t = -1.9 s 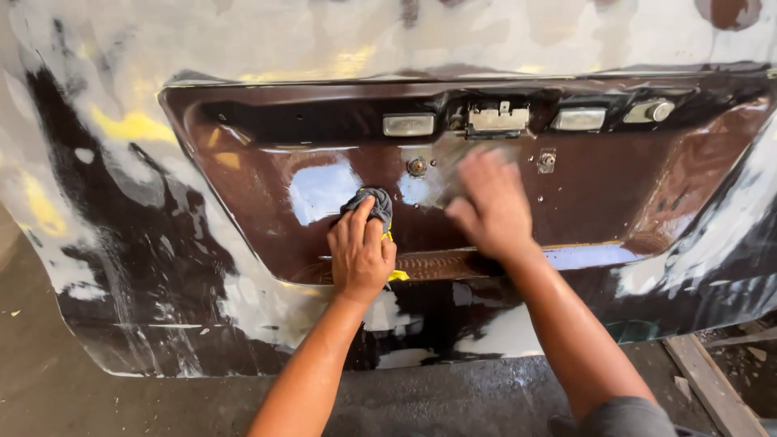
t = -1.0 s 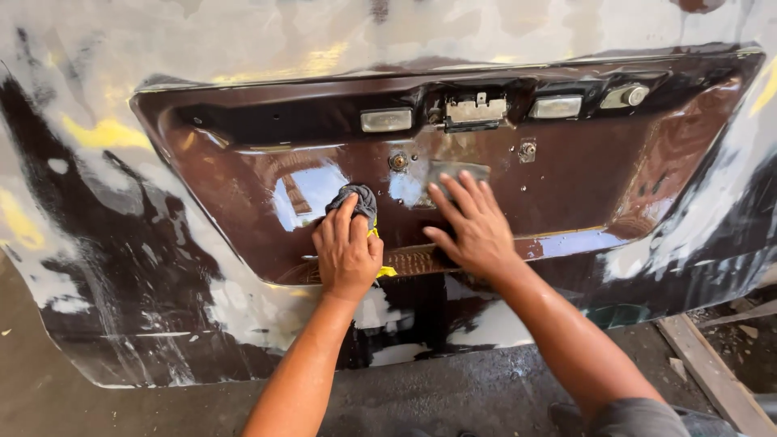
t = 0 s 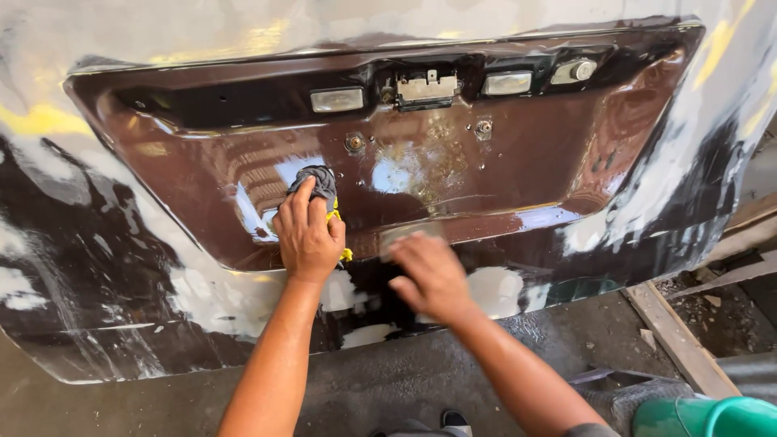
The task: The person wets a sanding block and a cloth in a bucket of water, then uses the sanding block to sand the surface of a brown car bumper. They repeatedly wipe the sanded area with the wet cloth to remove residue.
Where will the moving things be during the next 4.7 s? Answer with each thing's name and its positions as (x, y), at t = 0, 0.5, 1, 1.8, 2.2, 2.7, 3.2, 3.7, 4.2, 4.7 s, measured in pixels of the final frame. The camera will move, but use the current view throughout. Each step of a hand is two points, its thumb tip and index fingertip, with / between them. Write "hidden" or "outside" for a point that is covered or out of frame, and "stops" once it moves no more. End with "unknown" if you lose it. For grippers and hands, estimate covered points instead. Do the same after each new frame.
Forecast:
grey sandpaper piece: (409, 239) (399, 238) (492, 219) (538, 197) (477, 197) (595, 105) (497, 183) (470, 154) (400, 177) (410, 160)
grey and yellow cloth: (317, 194) (318, 192) (408, 185) (430, 186) (425, 189) (424, 188) (425, 188) (429, 212) (364, 206) (419, 230)
left hand: (331, 215)/(323, 205) (331, 212)/(322, 199) (423, 205)/(415, 195) (442, 206)/(434, 193) (438, 206)/(428, 193) (438, 205)/(429, 194) (442, 207)/(433, 198) (445, 221)/(436, 211) (381, 218)/(366, 203) (425, 214)/(414, 181)
right hand: (394, 280)/(396, 246) (379, 281)/(385, 244) (466, 249)/(477, 222) (531, 226)/(532, 197) (476, 253)/(469, 200) (540, 167)/(555, 122) (506, 227)/(502, 189) (469, 198)/(462, 165) (406, 225)/(393, 188) (422, 205)/(411, 172)

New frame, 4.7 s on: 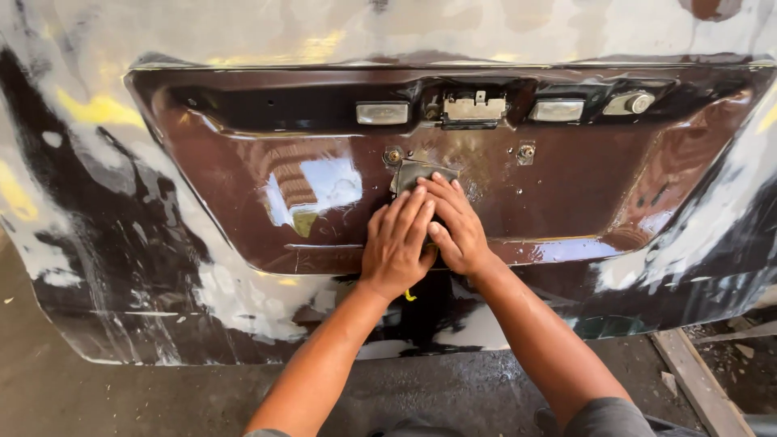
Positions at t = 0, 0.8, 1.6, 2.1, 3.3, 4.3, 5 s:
grey sandpaper piece: (422, 178) (387, 198) (323, 139) (352, 179) (352, 210) (306, 158) (343, 211)
grey and yellow cloth: (424, 250) (413, 236) (423, 165) (422, 163) (428, 165) (427, 185) (428, 186)
left hand: (432, 234)/(424, 201) (422, 267)/(395, 205) (371, 169)/(324, 133) (397, 232)/(375, 177) (400, 270)/(374, 210) (375, 214)/(346, 158) (381, 257)/(357, 203)
right hand: (430, 225)/(423, 191) (427, 267)/(424, 256) (398, 201)/(414, 166) (389, 204)/(410, 167) (424, 196)/(426, 169) (421, 194)/(433, 167) (423, 194)/(433, 166)

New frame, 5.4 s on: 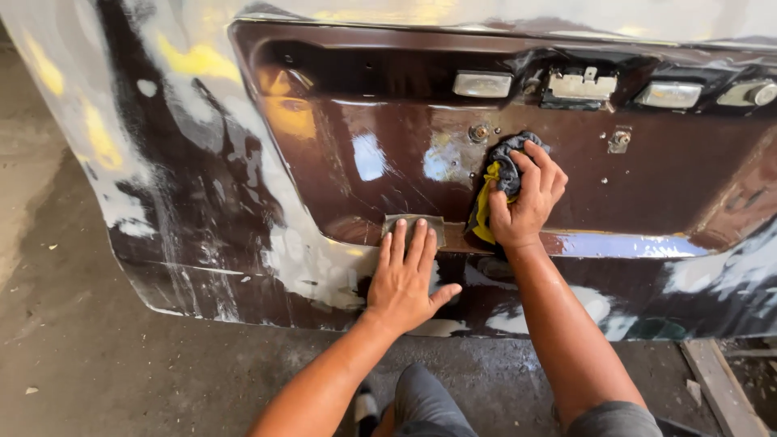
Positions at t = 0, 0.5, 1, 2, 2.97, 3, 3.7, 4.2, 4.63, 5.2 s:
grey sandpaper piece: (413, 231) (454, 232) (431, 210) (442, 172) (507, 162) (493, 156) (551, 242) (520, 235) (392, 228) hidden
grey and yellow cloth: (503, 174) (503, 167) (512, 172) (607, 184) (621, 188) (622, 189) (620, 189) (614, 190) (588, 176) (346, 120)
left hand: (459, 287)/(429, 229) (496, 290)/(474, 236) (468, 257)/(442, 201) (499, 208)/(444, 171) (576, 226)/(532, 173) (566, 209)/(515, 158) (601, 288)/(561, 242) (564, 274)/(526, 230) (426, 253)/(398, 222) (433, 279)/(413, 232)
right hand: (497, 185)/(512, 154) (498, 185)/(513, 154) (510, 183)/(524, 154) (599, 206)/(611, 174) (619, 213)/(628, 182) (619, 214)/(629, 182) (615, 213)/(623, 183) (611, 215)/(620, 183) (562, 200)/(597, 165) (300, 142)/(285, 107)

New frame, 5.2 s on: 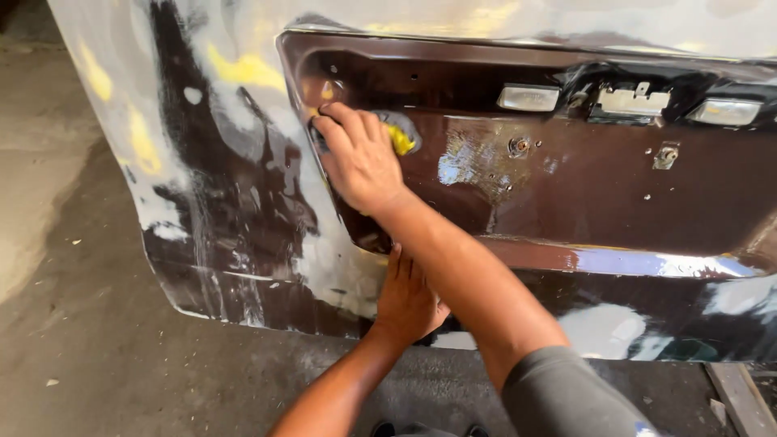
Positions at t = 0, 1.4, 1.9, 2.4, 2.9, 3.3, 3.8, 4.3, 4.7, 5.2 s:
grey sandpaper piece: hidden (450, 240) (433, 198) (581, 207) (597, 149) (611, 142) (570, 143) (539, 141) (562, 132) (536, 166)
grey and yellow cloth: (379, 131) (606, 228) (616, 225) (631, 231) (637, 225) (635, 224) (631, 230) (642, 232) (643, 227) (639, 224)
left hand: (454, 289)/(435, 243) (497, 281)/(459, 236) (494, 225)/(438, 195) (598, 257)/(579, 193) (621, 185)/(601, 138) (638, 185)/(621, 134) (618, 179)/(585, 131) (588, 182)/(562, 133) (609, 177)/(576, 127) (592, 217)/(560, 164)
right hand: (333, 151)/(322, 118) (593, 205)/(634, 187) (588, 223)/(624, 191) (628, 218)/(656, 197) (625, 220)/(653, 197) (625, 226)/(651, 201) (623, 227)/(649, 203) (622, 226)/(648, 203) (623, 221)/(649, 199) (614, 224)/(651, 197)

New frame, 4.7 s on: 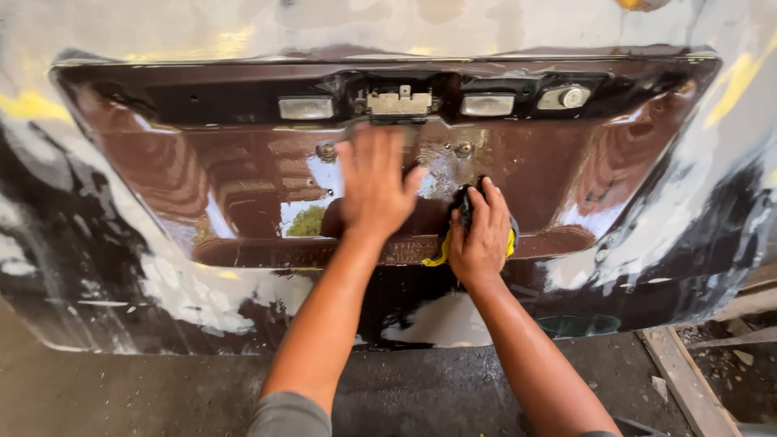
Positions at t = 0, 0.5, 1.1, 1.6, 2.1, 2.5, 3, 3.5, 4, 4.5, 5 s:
grey sandpaper piece: (379, 135) (363, 169) (263, 154) (283, 149) (182, 194) (209, 231) (177, 151) (229, 181) (262, 216) (243, 213) (217, 188)
grey and yellow cloth: (471, 216) (471, 213) (432, 209) (354, 181) (251, 178) (180, 162) (313, 220) (365, 202) (362, 199) (365, 201) (345, 201)
left hand: (426, 173)/(396, 128) (422, 212)/(389, 164) (330, 179)/(284, 143) (333, 197)/(303, 150) (239, 239)/(204, 191) (249, 281)/(222, 233) (237, 194)/(195, 144) (275, 238)/(252, 173) (281, 281)/(280, 221) (273, 272)/(263, 211) (268, 225)/(233, 178)
right hand: (456, 213)/(471, 189) (452, 215)/(476, 187) (414, 197)/(434, 175) (338, 175)/(346, 155) (216, 181)/(204, 157) (131, 164)/(147, 159) (300, 220)/(303, 204) (356, 185)/(371, 178) (358, 184)/(371, 178) (353, 198)/(369, 177) (337, 211)/(342, 181)

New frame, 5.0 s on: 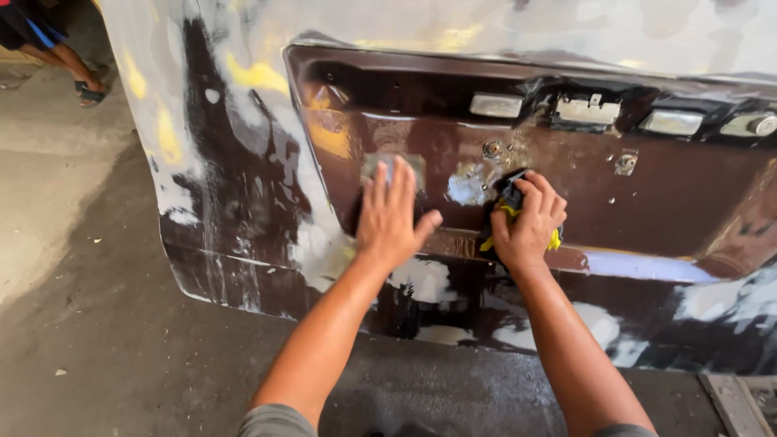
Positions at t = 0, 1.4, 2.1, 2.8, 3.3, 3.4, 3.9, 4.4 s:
grey sandpaper piece: (393, 172) (405, 139) (458, 212) (451, 143) (426, 140) (426, 178) (379, 205) (378, 216)
grey and yellow cloth: (515, 203) (513, 207) (514, 209) (514, 207) (510, 207) (513, 205) (443, 203) (345, 154)
left hand: (438, 215)/(405, 166) (453, 168)/(418, 130) (487, 258)/(470, 208) (491, 189)/(466, 142) (463, 182)/(440, 137) (464, 227)/(441, 178) (422, 258)/(394, 207) (418, 259)/(393, 213)
right hand: (501, 211)/(519, 183) (496, 222)/(504, 192) (501, 221)/(509, 192) (500, 221)/(508, 193) (499, 220)/(508, 192) (499, 220)/(508, 192) (439, 221)/(435, 188) (351, 169)/(341, 141)

